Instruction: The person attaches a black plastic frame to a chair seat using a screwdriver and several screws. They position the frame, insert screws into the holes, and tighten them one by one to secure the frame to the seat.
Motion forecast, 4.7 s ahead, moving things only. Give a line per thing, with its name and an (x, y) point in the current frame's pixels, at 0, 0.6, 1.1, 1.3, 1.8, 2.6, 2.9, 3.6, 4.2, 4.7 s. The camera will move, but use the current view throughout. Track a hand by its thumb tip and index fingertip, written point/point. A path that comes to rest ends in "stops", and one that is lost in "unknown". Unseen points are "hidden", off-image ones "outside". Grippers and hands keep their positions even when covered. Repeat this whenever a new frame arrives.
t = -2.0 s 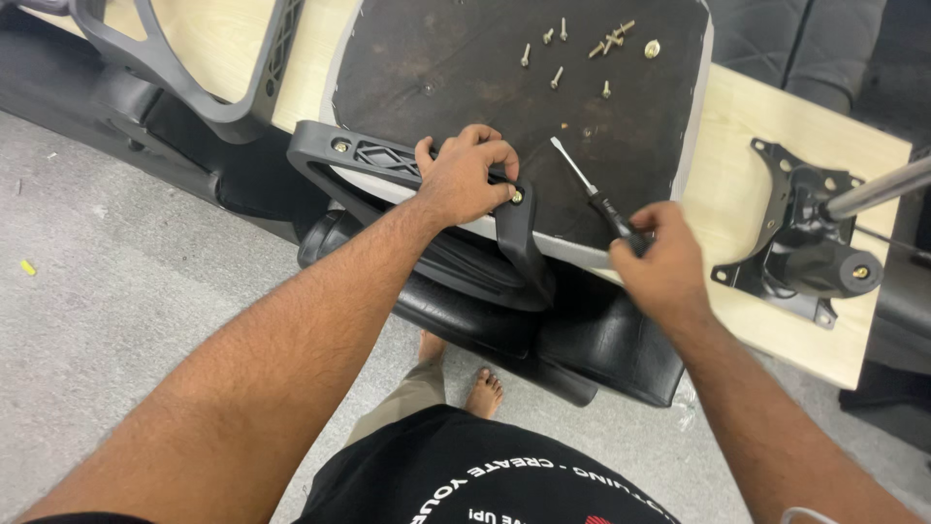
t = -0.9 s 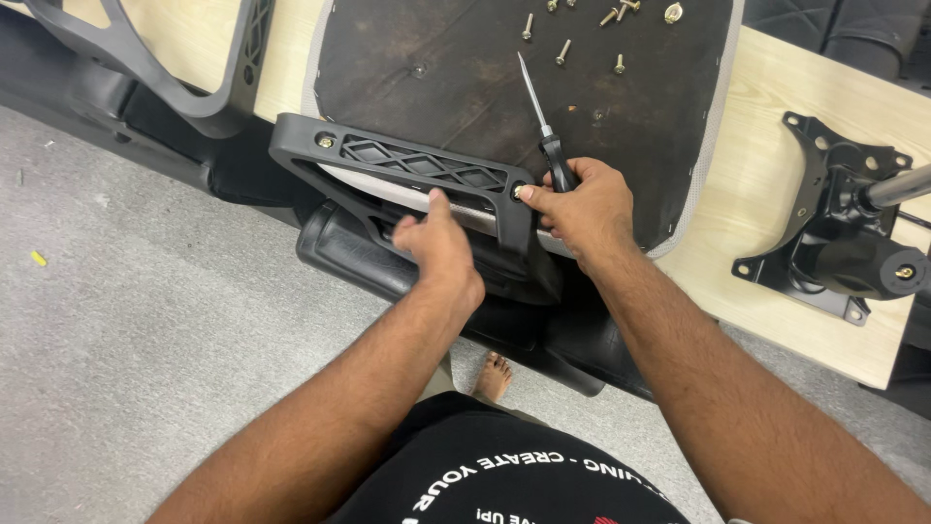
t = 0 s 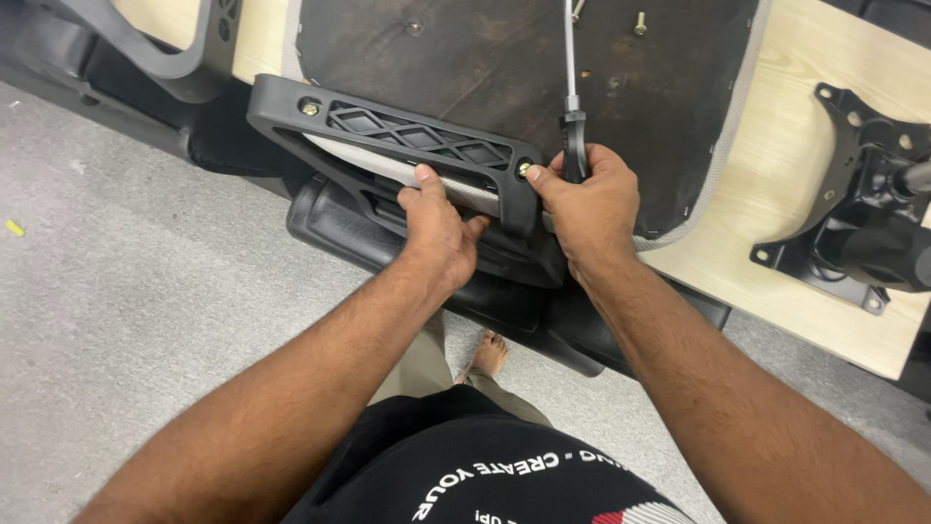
black-handled screwdriver: (573, 105) (566, 107) (563, 108) (571, 106) (549, 98) (503, 130) (499, 128) (576, 77) (626, 147) (597, 141)
black plastic armrest frame: (407, 172) (401, 181) (404, 178) (401, 182) (397, 188) (396, 183) (399, 184) (396, 181) (401, 192) (400, 195)
left hand: (420, 172)/(428, 184) (437, 150)/(427, 189) (492, 161)/(393, 194) (489, 163)/(391, 198) (486, 163)/(388, 197) (450, 148)/(389, 189) (459, 145)/(387, 189) (498, 159)/(361, 170) (516, 173)/(516, 169) (516, 173)/(516, 168)
right hand: (531, 170)/(551, 172) (531, 174)/(552, 170) (533, 180)/(549, 160) (537, 176)/(552, 163) (518, 169)/(545, 158) (476, 212)/(520, 162) (481, 205)/(524, 160) (573, 160)/(593, 112) (650, 123)/(705, 77) (613, 86)/(678, 63)

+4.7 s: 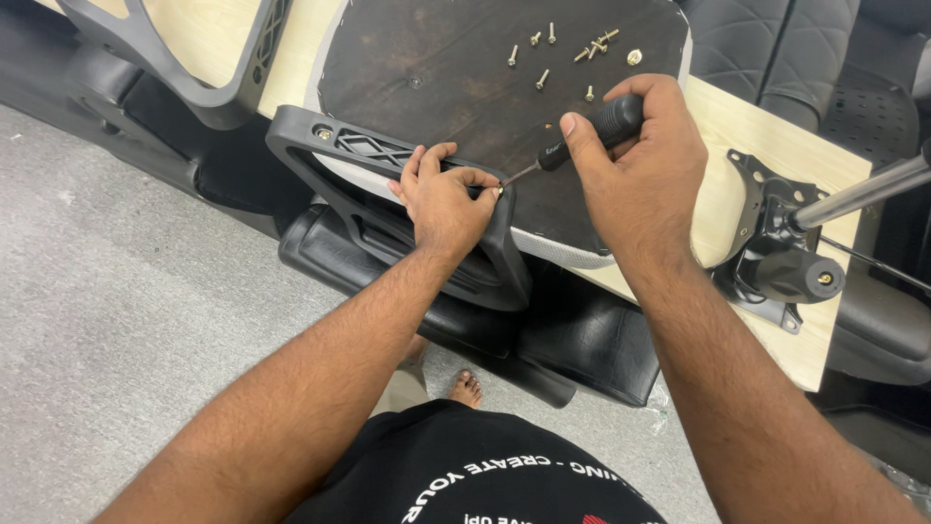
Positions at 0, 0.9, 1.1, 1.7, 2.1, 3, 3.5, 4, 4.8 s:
black-handled screwdriver: (557, 154) (540, 140) (533, 138) (541, 154) (540, 154) (525, 154) (528, 163) (516, 177) hidden
right hand: (568, 118)/(608, 106) (555, 96)/(565, 81) (537, 86)/(546, 76) (549, 129)/(565, 98) (562, 137)/(568, 102) (533, 144)/(536, 109) (545, 166)/(534, 137) (516, 158)/(551, 146) (516, 225)/(537, 194)

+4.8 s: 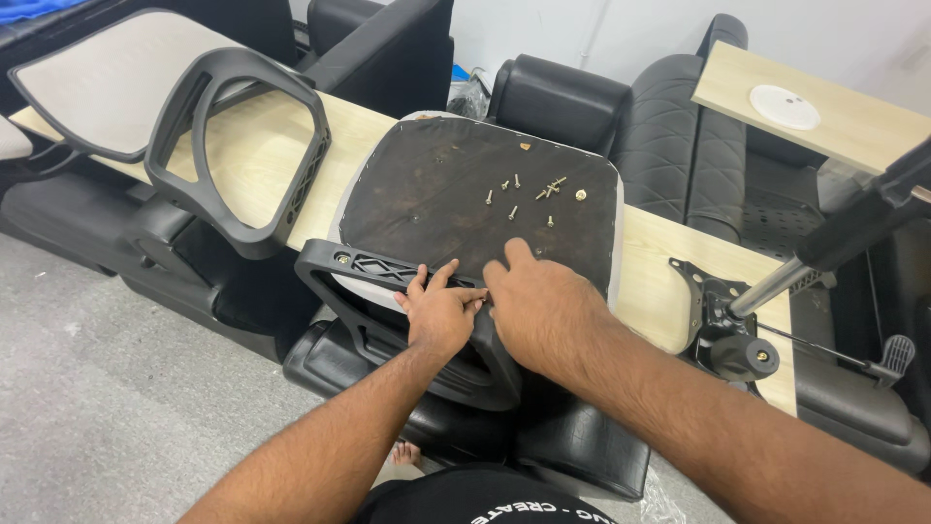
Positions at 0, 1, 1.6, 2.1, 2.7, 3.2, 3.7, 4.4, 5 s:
black-handled screwdriver: hidden (489, 288) (497, 295) (501, 290) (485, 287) (475, 277) (486, 264) (523, 293) (513, 304)
black plastic armrest frame: (407, 317) (390, 306) (388, 301) (391, 303) (391, 301) (389, 300) (390, 301) (395, 306) (402, 306)
left hand: (478, 307)/(484, 297) (475, 303)/(478, 294) (474, 299)/(475, 295) (477, 304)/(476, 298) (477, 301)/(478, 294) (476, 301)/(476, 291) (473, 300)/(474, 286) (474, 292)/(480, 279) (479, 288)/(485, 274)
right hand: (497, 317)/(511, 294) (494, 302)/(508, 279) (507, 307)/(533, 301) (504, 295)/(542, 287) (495, 304)/(513, 281) (480, 283)/(504, 276) (484, 238)/(512, 241) (542, 292)/(559, 293) (526, 316)/(542, 306)

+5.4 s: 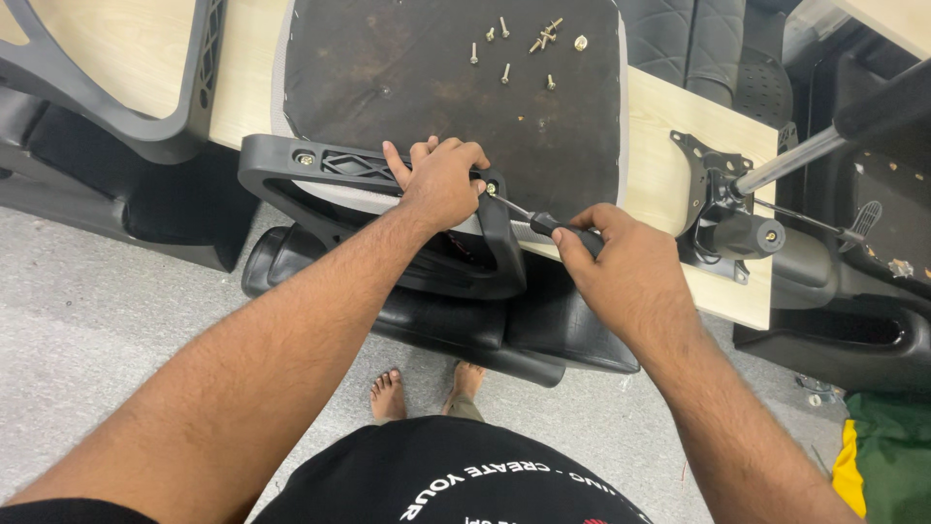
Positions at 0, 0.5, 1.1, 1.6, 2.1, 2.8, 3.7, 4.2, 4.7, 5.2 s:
black-handled screwdriver: (543, 224) (547, 227) (546, 234) (543, 207) (530, 177) (539, 164) (499, 170) (501, 162) (519, 170) (507, 184)
brass screw: (492, 188) (492, 188) (485, 188) (486, 187) (484, 189) (484, 188) (473, 183) (478, 182) (482, 188) (475, 198)
left hand: (480, 190)/(483, 171) (479, 192)/(482, 174) (482, 192)/(479, 175) (482, 186)/(481, 174) (482, 185)/(481, 174) (483, 186)/(483, 172) (492, 200)/(490, 180) (499, 192)/(492, 185) (497, 192)/(493, 184) (487, 196)/(491, 193)
right hand: (559, 233)/(580, 232) (580, 225)/(587, 240) (573, 241)/(584, 246) (566, 201)/(583, 212) (552, 201)/(564, 178) (549, 149)/(576, 147) (514, 169)/(541, 143) (503, 134)/(533, 136) (546, 186)/(546, 144) (520, 190)/(539, 176)

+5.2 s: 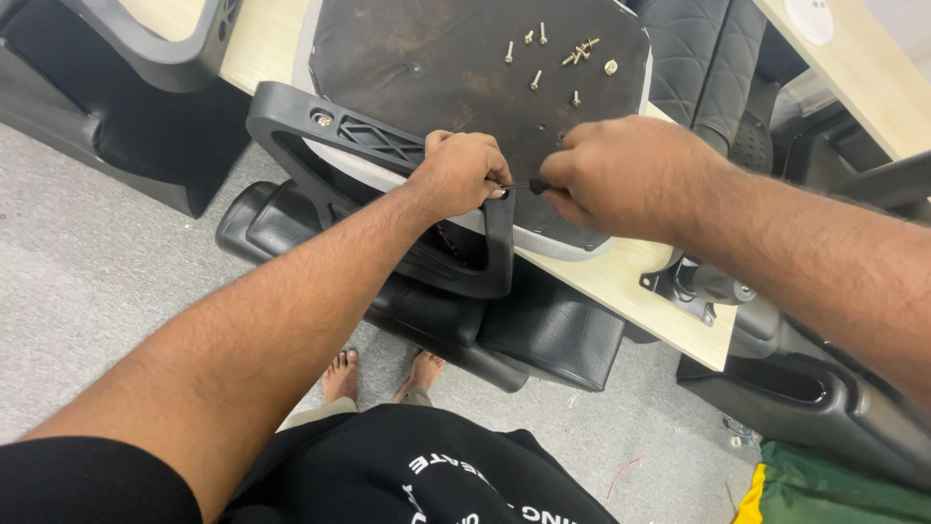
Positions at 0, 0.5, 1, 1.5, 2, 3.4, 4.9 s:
black-handled screwdriver: (538, 185) (549, 166) (547, 166) (553, 166) (543, 159) (556, 180) (564, 170)
black plastic armrest frame: (386, 186) (383, 179) (385, 188) (384, 188) (388, 186) (392, 210) (386, 198)
left hand: (499, 193)/(504, 191) (512, 193)/(507, 184) (508, 188)/(503, 185) (507, 189)/(504, 182) (507, 190)/(503, 185) (519, 205)/(516, 202) (474, 199)/(445, 223)
right hand: (551, 194)/(569, 184) (561, 148)/(574, 149) (567, 168)/(588, 150) (564, 162)/(589, 134) (550, 144)/(571, 140) (614, 99)/(605, 142) (632, 86)/(616, 126)

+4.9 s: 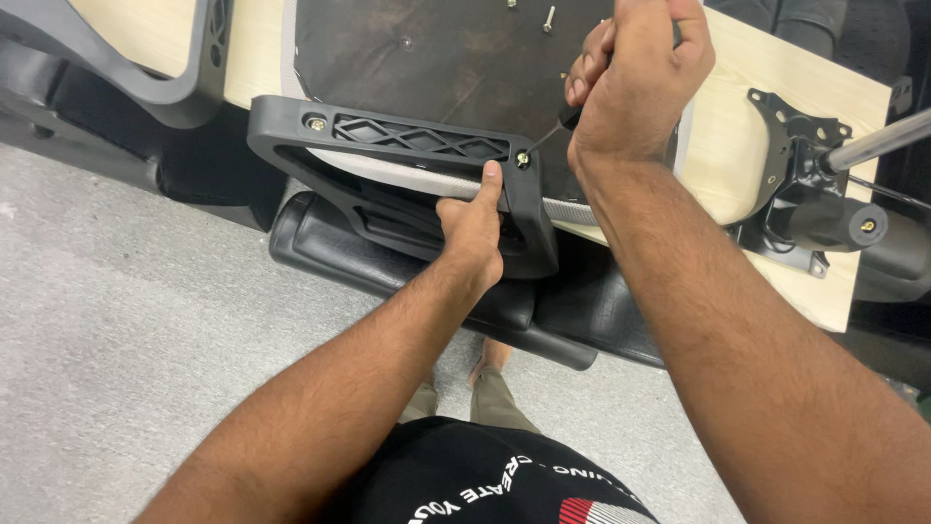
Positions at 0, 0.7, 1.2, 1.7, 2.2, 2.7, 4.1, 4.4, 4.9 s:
black-handled screwdriver: (570, 116) (571, 113) (555, 122) (546, 108) (563, 115) (487, 92) (244, 59) (276, 55) (254, 54)
black plastic armrest frame: (406, 182) (400, 189) (397, 181) (390, 174) (386, 179) (412, 179) (402, 167) stops
left hand: (493, 167)/(473, 197) (515, 171)/(509, 125) (522, 165)/(519, 154) (519, 158)/(509, 152) (509, 166)/(512, 154) (298, 109)/(307, 136) (297, 110)/(333, 128) (299, 106)/(327, 122) (301, 108)/(329, 120)
right hand: outside/(625, 48) (579, 115)/(611, 63) (625, 102)/(594, 83) (574, 120)/(604, 95) (592, 126)/(611, 103) (522, 121)/(547, 90) (252, 48)/(276, 17) (268, 30)/outside (259, 46)/(279, 24)

